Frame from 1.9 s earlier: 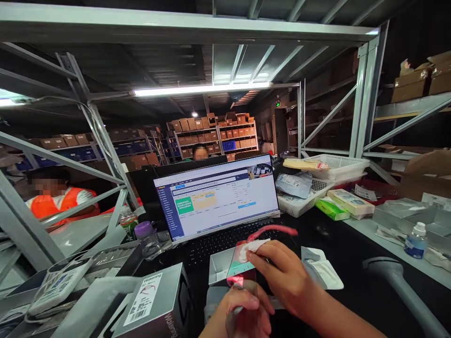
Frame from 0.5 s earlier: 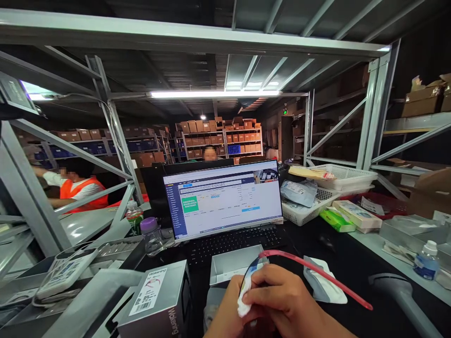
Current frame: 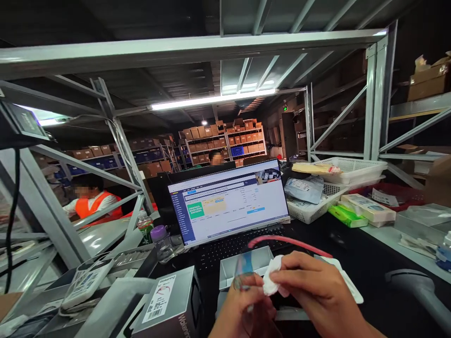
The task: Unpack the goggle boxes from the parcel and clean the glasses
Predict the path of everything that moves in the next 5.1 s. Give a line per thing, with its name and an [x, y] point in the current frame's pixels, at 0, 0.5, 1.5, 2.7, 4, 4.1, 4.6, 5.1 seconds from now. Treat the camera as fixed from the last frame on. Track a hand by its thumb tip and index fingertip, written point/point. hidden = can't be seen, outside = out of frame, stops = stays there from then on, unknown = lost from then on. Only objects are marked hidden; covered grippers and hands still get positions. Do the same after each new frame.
red-framed tinted glasses: [248, 272] [240, 274] [251, 289] [242, 270] [244, 275] [245, 274] [242, 271] [236, 278]
white cleaning wipe: [272, 276] [263, 264] [259, 284] [239, 277] [246, 266] [254, 251] [265, 245] [280, 277]
left hand: [266, 289]/[267, 288] [248, 299]/[265, 304] [262, 305]/[274, 313] [232, 277]/[235, 264] [234, 279]/[239, 263] [230, 279]/[236, 261] [230, 274]/[233, 260] [220, 279]/[223, 263]
right hand: [282, 284]/[266, 286] [275, 269]/[261, 267] [267, 287]/[255, 301] [248, 300]/[231, 282] [259, 272]/[243, 265] [263, 260]/[249, 254] [273, 254]/[260, 249] [272, 260]/[275, 260]

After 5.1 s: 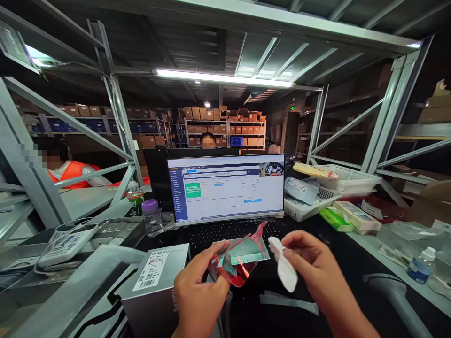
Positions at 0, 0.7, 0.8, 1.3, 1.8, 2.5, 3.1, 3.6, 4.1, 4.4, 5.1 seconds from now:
red-framed tinted glasses: [238, 260] [241, 250] [240, 252] [242, 253] [250, 259] [251, 265] [254, 267] [240, 253] [247, 265] [249, 271] [234, 256]
white cleaning wipe: [283, 265] [247, 260] [248, 263] [249, 264] [266, 259] [274, 262] [285, 269] [296, 265] [276, 266] [278, 274] [269, 251]
left hand: [222, 259]/[226, 244] [227, 256]/[229, 246] [224, 256]/[229, 245] [230, 254]/[229, 243] [232, 258]/[237, 241] [231, 257]/[243, 240] [231, 261]/[243, 242] [227, 254]/[228, 235] [223, 257]/[233, 239] [226, 257]/[237, 241] [214, 254]/[219, 234]
right hand: [279, 248]/[279, 248] [250, 272]/[244, 247] [249, 272]/[241, 246] [263, 268]/[256, 258] [264, 263]/[285, 259] [275, 260]/[302, 261] [284, 261]/[314, 260] [294, 265]/[307, 266] [274, 261]/[279, 258] [273, 266]/[292, 270] [269, 247]/[274, 248]

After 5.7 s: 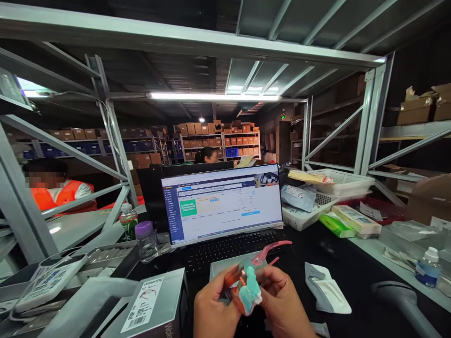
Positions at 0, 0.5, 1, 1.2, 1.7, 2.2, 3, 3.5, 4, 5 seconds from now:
red-framed tinted glasses: [247, 284] [244, 282] [241, 279] [240, 280] [248, 288] [252, 292] [220, 278] [233, 307] [249, 326] [248, 309]
white cleaning wipe: [251, 289] [246, 284] [266, 261] [283, 241] [241, 285] [240, 289] [263, 268] [321, 262] [244, 283] [253, 279]
left hand: [245, 287]/[240, 268] [248, 285]/[242, 292] [241, 280]/[243, 277] [240, 278]/[236, 292] [242, 291]/[245, 273] [242, 290]/[245, 273] [232, 274]/[230, 254] [230, 300]/[246, 269] [256, 311]/[265, 298] [253, 297]/[259, 284]
right hand: [248, 292]/[249, 280] [243, 300]/[239, 297] [268, 261]/[263, 256] [280, 244]/[276, 238] [241, 291]/[237, 297] [241, 301]/[239, 302] [276, 273]/[265, 268] [310, 273]/[302, 273] [260, 298]/[244, 292] [266, 279]/[255, 285]

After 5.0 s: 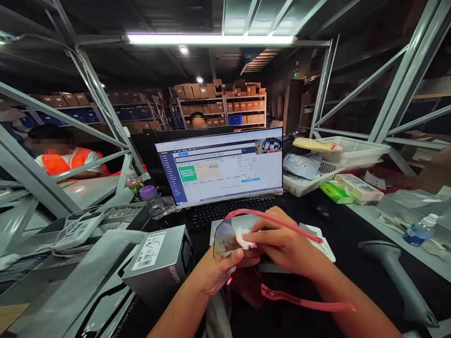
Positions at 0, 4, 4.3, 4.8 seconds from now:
red-framed tinted glasses: [238, 261] [275, 234] [271, 240] [277, 244]
left hand: [243, 253]/[251, 241] [255, 231]/[267, 214] [252, 233]/[263, 218] [256, 234]/[270, 222]
right hand: [258, 238]/[246, 243] [375, 332]/[349, 330] [311, 242]/[318, 245] [310, 250]/[315, 247]

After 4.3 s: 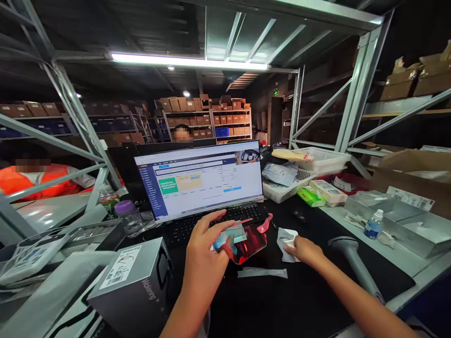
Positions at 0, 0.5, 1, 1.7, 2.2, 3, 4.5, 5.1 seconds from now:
red-framed tinted glasses: [242, 241] [248, 245] [248, 247] [250, 258] [280, 225] [280, 224] [278, 227] [285, 240]
gray and white lens cloth: [288, 244] [286, 244] [304, 237] [264, 275] [277, 227] [273, 241] [278, 241] [308, 244]
left hand: [225, 237]/[235, 222] [230, 238]/[241, 225] [227, 240]/[246, 226] [244, 243]/[261, 238] [262, 256]/[260, 251] [270, 257]/[275, 253] [273, 250]/[262, 227] [265, 249]/[279, 247]
right hand: [288, 245]/[295, 247] [288, 253]/[292, 250] [310, 238]/[313, 243] [258, 280]/[278, 268] [294, 223]/[301, 231] [283, 246]/[295, 263] [276, 252]/[295, 269] [307, 230]/[321, 248]

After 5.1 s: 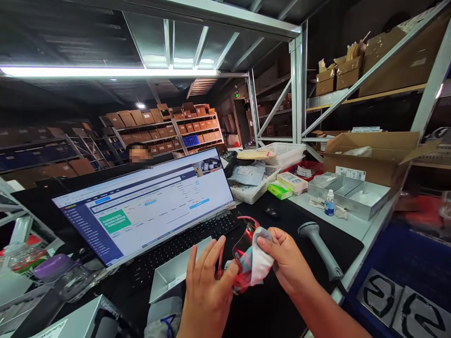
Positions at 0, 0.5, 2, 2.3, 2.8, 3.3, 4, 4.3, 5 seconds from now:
red-framed tinted glasses: [242, 255] [240, 251] [218, 239] [210, 246] [222, 268] [232, 259] [237, 270] [238, 271] [243, 273]
gray and white lens cloth: [259, 256] [237, 280] [233, 259] [233, 259] [241, 241] [264, 242] [253, 287] [248, 279] [247, 267]
left hand: [223, 272]/[236, 266] [222, 278]/[229, 275] [215, 281]/[221, 275] [222, 278]/[226, 273] [224, 274]/[223, 271] [229, 275]/[223, 276] [241, 286]/[230, 276] [238, 284]/[231, 275] [247, 299]/[233, 276]
right hand: [258, 241]/[278, 251] [236, 283]/[260, 299] [229, 296]/[210, 298] [238, 288]/[221, 285] [242, 269]/[230, 259] [266, 245]/[263, 234] [249, 282]/[240, 267] [247, 297]/[235, 284] [237, 280]/[241, 262]

